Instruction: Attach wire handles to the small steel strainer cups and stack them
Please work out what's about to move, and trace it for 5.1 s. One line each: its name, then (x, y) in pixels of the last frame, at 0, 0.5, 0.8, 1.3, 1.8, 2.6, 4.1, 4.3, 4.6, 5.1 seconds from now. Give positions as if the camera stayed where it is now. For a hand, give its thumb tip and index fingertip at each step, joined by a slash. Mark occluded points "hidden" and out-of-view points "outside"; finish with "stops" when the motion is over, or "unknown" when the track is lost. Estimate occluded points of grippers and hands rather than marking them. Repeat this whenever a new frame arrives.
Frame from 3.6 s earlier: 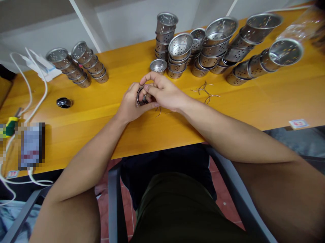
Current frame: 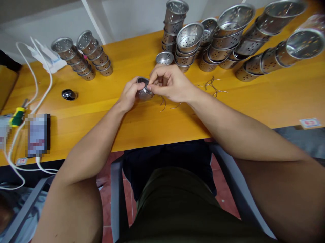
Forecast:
small perforated steel cup: (144, 89) (145, 89) (145, 89) (138, 80) (158, 51) (164, 55) stops
small perforated steel cup: (86, 42) (86, 42) (86, 42) (86, 42) (86, 42) (86, 42) (84, 22) (123, 38) (144, 68) (131, 69)
small perforated steel cup: (92, 50) (92, 50) (92, 50) (92, 50) (92, 50) (92, 50) (94, 36) (132, 51) (151, 71) (132, 82)
small perforated steel cup: (97, 57) (97, 57) (97, 57) (97, 57) (97, 57) (97, 57) (102, 46) (141, 59) (160, 73) (158, 75)
left hand: (144, 81)/(144, 86) (142, 82)/(144, 86) (142, 82)/(144, 86) (133, 77)/(137, 75) (130, 68)/(135, 71) (146, 83)/(144, 79) (98, 53)/(90, 37) (137, 66)/(121, 54) (146, 83)/(138, 73) (142, 84)/(127, 65)
right hand: (141, 91)/(150, 87) (141, 95)/(149, 90) (143, 94)/(149, 91) (145, 96)/(141, 91) (152, 64)/(152, 63) (161, 68)/(159, 60) (147, 89)/(145, 90) (143, 83)/(143, 60) (138, 88)/(139, 64) (144, 85)/(148, 66)

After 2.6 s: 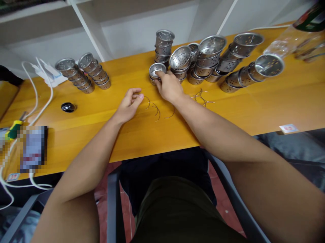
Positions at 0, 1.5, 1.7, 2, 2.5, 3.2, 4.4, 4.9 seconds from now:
small perforated steel cup: (87, 63) (88, 47) (122, 64) (140, 85) (128, 85) (125, 89) (125, 89) (122, 86)
small perforated steel cup: (93, 69) (96, 57) (129, 72) (146, 87) (129, 95) (127, 100) stops
small perforated steel cup: (97, 74) (102, 65) (137, 78) (155, 89) (153, 89) (157, 89) stops
left hand: (142, 96)/(141, 91) (98, 70)/(92, 57) (133, 82)/(120, 72) (142, 96)/(135, 87) (139, 97)/(125, 79) (137, 95)/(124, 85) (135, 99)/(121, 84) (133, 95)/(119, 81)
right hand: (156, 81)/(154, 75) (144, 101)/(142, 102) (139, 96)/(139, 75) (135, 100)/(135, 79) (140, 98)/(144, 80) (152, 97)/(153, 82) (162, 110)/(159, 109) (162, 110)/(158, 111)

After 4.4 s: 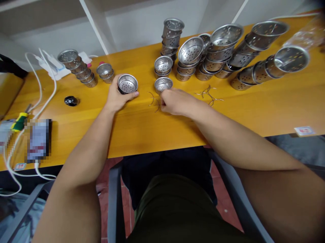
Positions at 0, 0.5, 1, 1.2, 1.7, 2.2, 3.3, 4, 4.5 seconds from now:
small perforated steel cup: (127, 84) (125, 81) (125, 81) (125, 81) (124, 79) (143, 88) (145, 88) (142, 88) (142, 87)
curved wire handle: hidden hidden hidden (158, 109) (155, 85) (157, 73) (150, 83) (145, 91) (142, 90)
left hand: (138, 95)/(124, 79) (136, 91)/(122, 76) (137, 90)/(122, 76) (136, 90)/(122, 77) (137, 87)/(122, 74) (153, 101)/(140, 78) (154, 106)/(145, 78) (150, 102)/(144, 83) (152, 102)/(143, 80)

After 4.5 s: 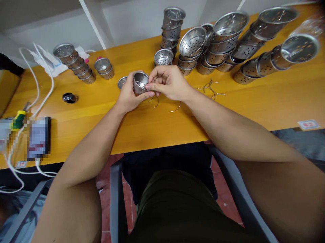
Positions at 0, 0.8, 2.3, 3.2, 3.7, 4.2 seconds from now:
small perforated steel cup: (141, 82) (137, 80) (166, 51) stops
small perforated steel cup: (122, 83) (122, 83) (122, 83) (125, 83) (129, 87) (128, 82)
curved wire handle: (142, 84) (138, 79) hidden hidden hidden hidden
left hand: (152, 98)/(143, 75) (147, 91)/(137, 72) (140, 83)/(132, 66) (134, 87)/(120, 77) (127, 84)/(125, 79) (131, 77)/(128, 73)
right hand: (142, 90)/(150, 84) (144, 89)/(142, 74) (161, 63)/(160, 62) (165, 89)/(163, 84) (159, 88)/(157, 88) (161, 106)/(159, 111)

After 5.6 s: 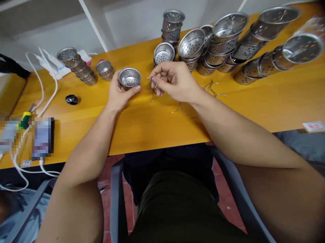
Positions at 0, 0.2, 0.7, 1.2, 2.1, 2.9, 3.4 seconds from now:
small perforated steel cup: (129, 79) (132, 81) (143, 86) (149, 89) (143, 89) (143, 88) (138, 83)
curved wire handle: (151, 79) (151, 75) (154, 79) (151, 85) (144, 89) (144, 88) (139, 84)
left hand: (142, 86)/(130, 70) (144, 87)/(133, 73) (153, 99)/(141, 78) (155, 109)/(148, 79) (152, 103)/(146, 83) (152, 101)/(145, 81) (148, 94)/(140, 75)
right hand: (141, 79)/(144, 80) (144, 77)/(147, 77) (145, 78)/(148, 81) (145, 83)/(147, 78) (147, 94)/(152, 88) (145, 88)/(149, 84) (153, 87)/(148, 82)

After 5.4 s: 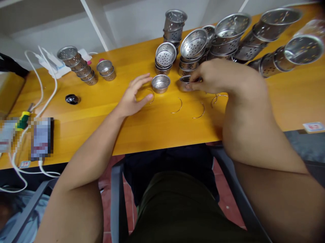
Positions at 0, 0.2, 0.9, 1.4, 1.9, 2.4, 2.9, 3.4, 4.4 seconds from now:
small perforated steel cup: (160, 84) (160, 84) (144, 81) (143, 81) (141, 83) (148, 87) (147, 86) (148, 88) (143, 87)
curved wire handle: (180, 109) (180, 109) (178, 109) (167, 103) (163, 69) (155, 81) (152, 82) (149, 86) (144, 89)
left hand: (152, 99)/(152, 81) (157, 102)/(155, 88) (152, 92)/(140, 70) (150, 93)/(136, 64) (149, 97)/(141, 76) (155, 102)/(149, 78) (156, 100)/(149, 77) (158, 103)/(151, 79) (151, 102)/(147, 80)
right hand: (178, 89)/(194, 90) (179, 89)/(187, 88) (183, 109)/(186, 110) (170, 105)/(171, 104) (157, 72)/(158, 74) (149, 80)/(150, 81) (147, 85)/(148, 81) (147, 82)/(147, 83) (144, 95)/(152, 89)

